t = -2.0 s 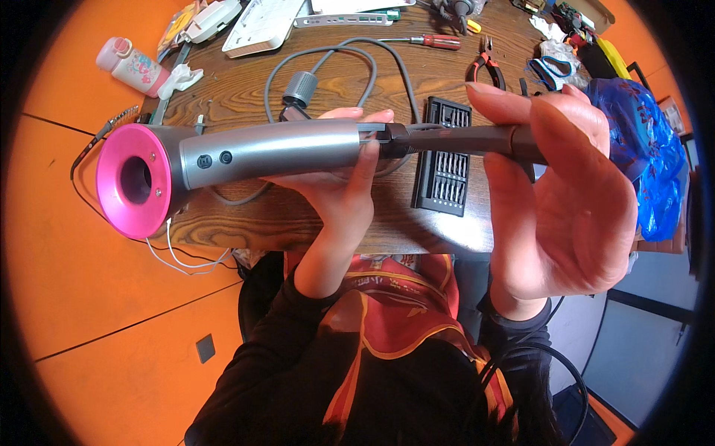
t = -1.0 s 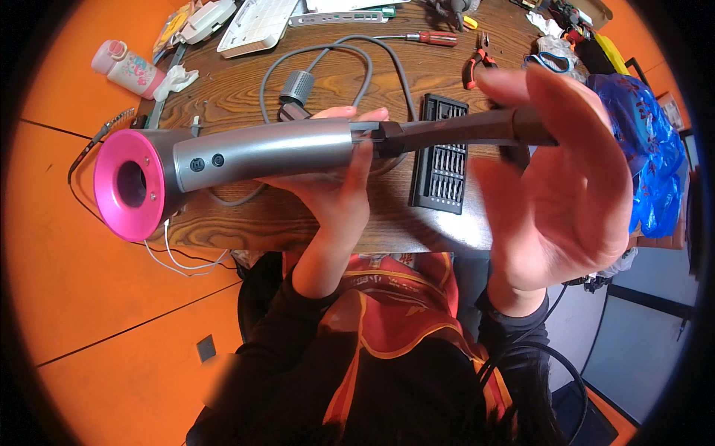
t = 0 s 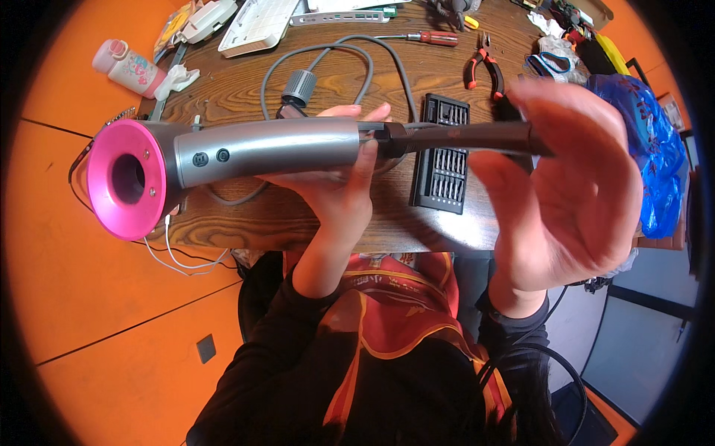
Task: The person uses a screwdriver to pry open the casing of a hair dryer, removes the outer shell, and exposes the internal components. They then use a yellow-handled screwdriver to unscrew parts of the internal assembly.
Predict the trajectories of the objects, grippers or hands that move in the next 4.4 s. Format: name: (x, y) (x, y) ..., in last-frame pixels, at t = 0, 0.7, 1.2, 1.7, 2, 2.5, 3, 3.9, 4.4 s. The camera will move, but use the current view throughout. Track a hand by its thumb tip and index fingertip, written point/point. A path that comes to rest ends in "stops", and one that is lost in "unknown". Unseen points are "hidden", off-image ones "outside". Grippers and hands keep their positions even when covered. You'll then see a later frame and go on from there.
dark grey precision screwdriver: (475, 136) (481, 145) (482, 146) (486, 170) (485, 137) (496, 121) (492, 102) (462, 100) (453, 92)
left hand: (369, 138)/(242, 142) (364, 132)/(246, 131) (363, 137)/(257, 132) (333, 142)/(266, 132) (362, 135)/(245, 132) (364, 135)/(247, 135) (362, 138)/(254, 134) (367, 141)/(274, 128) (363, 141)/(275, 128)
right hand: (522, 134)/(555, 86) (473, 155)/(549, 104) (474, 157)/(618, 92) (468, 185)/(559, 150) (482, 152)/(540, 95) (483, 132)/(554, 73) (480, 153)/(551, 87) (473, 155)/(558, 97) (473, 143)/(554, 79)

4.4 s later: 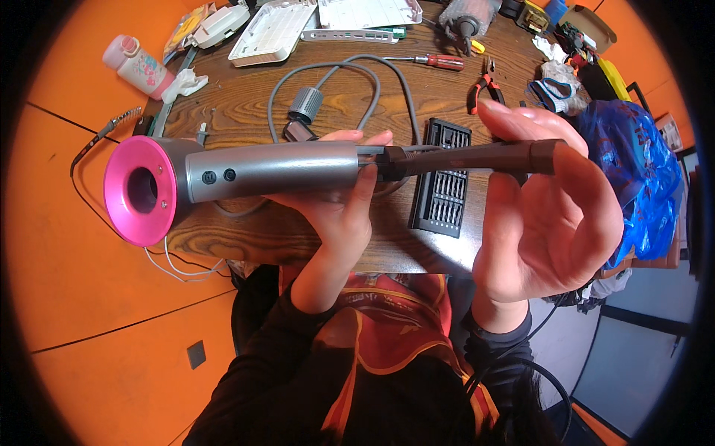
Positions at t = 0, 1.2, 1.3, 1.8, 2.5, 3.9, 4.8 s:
pink and grey hair dryer: (222, 176) (224, 190) (223, 208) (224, 213) (232, 237) (207, 135) (196, 165)
dark grey precision screwdriver: (475, 157) (469, 61) (465, 63) (473, 72) (460, 86) (418, 100) (418, 100)
silver tubular handle shell: (275, 169) (266, 181) (265, 195) (259, 212) (264, 240) (229, 170) (235, 187)
small black slotted plastic cover: (384, 163) (366, 165) (369, 173) (361, 201) (369, 227) (327, 225) (318, 232)
left hand: (369, 164)/(284, 146) (352, 171)/(290, 145) (355, 184)/(311, 153) (354, 208)/(327, 171) (359, 252)/(325, 201) (218, 178)/(209, 125) (202, 144)/(216, 150)
right hand: (477, 177)/(557, 130) (480, 46)/(501, 34) (474, 53)/(494, 39) (488, 62)/(509, 59) (480, 66)/(484, 66) (318, 230)/(332, 195) (305, 240)/(328, 204)

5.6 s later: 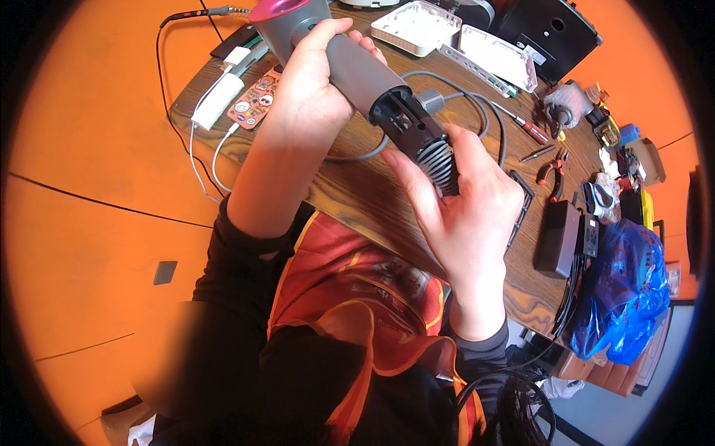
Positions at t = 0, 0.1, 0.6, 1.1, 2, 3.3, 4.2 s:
pink and grey hair dryer: (335, 50) (333, 53) (332, 57) (310, 44) (327, 48) (381, 25) (422, 45)
silver tubular handle shell: (355, 70) (356, 74) (360, 77) (349, 72) (361, 78) (401, 53) (434, 64)
small black slotted plastic cover: (409, 125) (410, 127) (413, 126) (430, 141) (419, 155) (450, 128) (465, 131)
left hand: (347, 19)/(349, 33) (347, 20)/(349, 34) (347, 22)/(349, 36) (318, 9)/(330, 20) (335, 6)/(346, 22) outside outside/(421, 5)
right hand: (386, 159)/(440, 133) (387, 161)/(441, 135) (399, 163)/(449, 125) (418, 169)/(458, 127) (403, 177)/(427, 155) (485, 108)/(428, 146) (446, 151)/(477, 127)

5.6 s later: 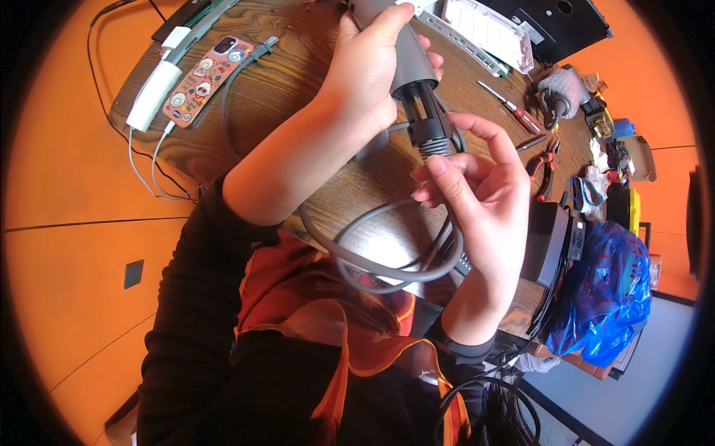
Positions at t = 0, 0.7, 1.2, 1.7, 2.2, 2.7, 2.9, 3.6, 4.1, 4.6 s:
pink and grey hair dryer: (397, 28) (415, 32) (412, 34) (408, 36) (404, 31) (401, 32) (414, 19) (393, 27) outside outside
silver tubular handle shell: (407, 50) (426, 50) (427, 58) (423, 58) (420, 53) (413, 50) (430, 38) (405, 49) (358, 3) (312, 8)
small black slotted plastic cover: (425, 117) (461, 142) (458, 163) (464, 166) (464, 154) (458, 141) (487, 131) (448, 148) (374, 129) (342, 85)
left hand: (413, 5)/(403, 6) outside outside (432, 1)/outside outside outside/(413, 4) outside outside/(414, 3) outside outside
right hand: (431, 161)/(448, 121) (475, 151)/(458, 141) (456, 161)/(440, 145) (456, 164)/(450, 159) (457, 155)/(435, 132) (467, 150)/(437, 135) (487, 156)/(435, 123) (459, 159)/(413, 115) (393, 222)/(371, 166) (408, 170)/(404, 118)

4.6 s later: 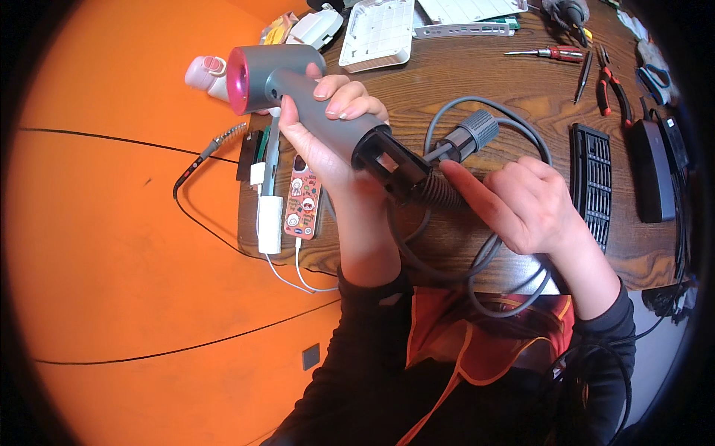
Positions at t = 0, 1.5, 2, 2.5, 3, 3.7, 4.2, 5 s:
pink and grey hair dryer: (296, 95) (310, 97) (341, 91) (329, 95) (342, 78) (454, 18) outside hidden
silver tubular handle shell: (330, 120) (350, 106) (388, 111) (371, 112) (403, 115) (500, 147) (530, 161) (474, 203)
small black slotted plastic cover: (395, 163) (572, 72) stops
left hand: (280, 102)/(304, 65) (313, 87)/(328, 79) (356, 79)/(372, 76) (342, 85)/(362, 82) (386, 86)/(392, 75) (533, 148)/(493, 81) (557, 181)/(540, 115) (470, 239)/(485, 174)
right hand: (489, 196)/(452, 164) (486, 130)/(488, 109) (444, 168)/(462, 144) (475, 178)/(489, 156) (481, 181)/(492, 158) (478, 68)/(464, 59) unknown

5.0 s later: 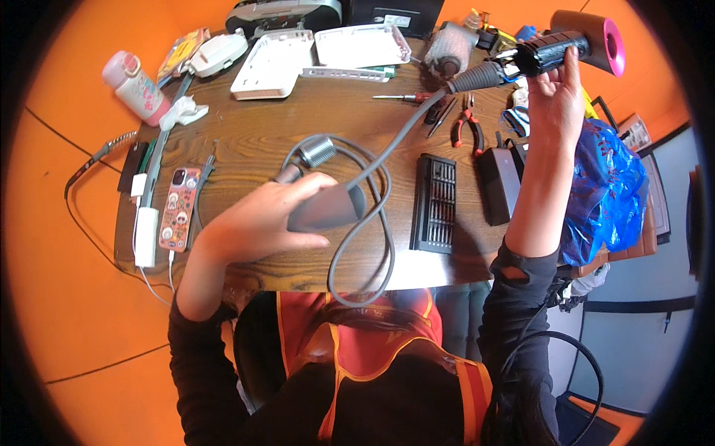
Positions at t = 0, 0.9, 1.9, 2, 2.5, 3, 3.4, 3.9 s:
pink and grey hair dryer: (559, 49) (477, 106) (443, 116) (435, 118) (375, 142) (363, 144) stops
silver tubular handle shell: (326, 207) (250, 173) stops
left hand: (325, 243)/(338, 190) (272, 226)/(269, 171) (386, 196)/(391, 163) (383, 186)/(391, 163) (380, 194)/(386, 174) (382, 205)/(382, 170) (385, 206)/(383, 176) (385, 204)/(382, 180)
right hand: (572, 53)/(555, 45) (478, 117)/(461, 114) (445, 132)/(436, 119) (436, 138)/(426, 122) (375, 179)/(375, 143) (377, 172)/(366, 153) (379, 166)/(366, 156) (382, 163)/(364, 156)

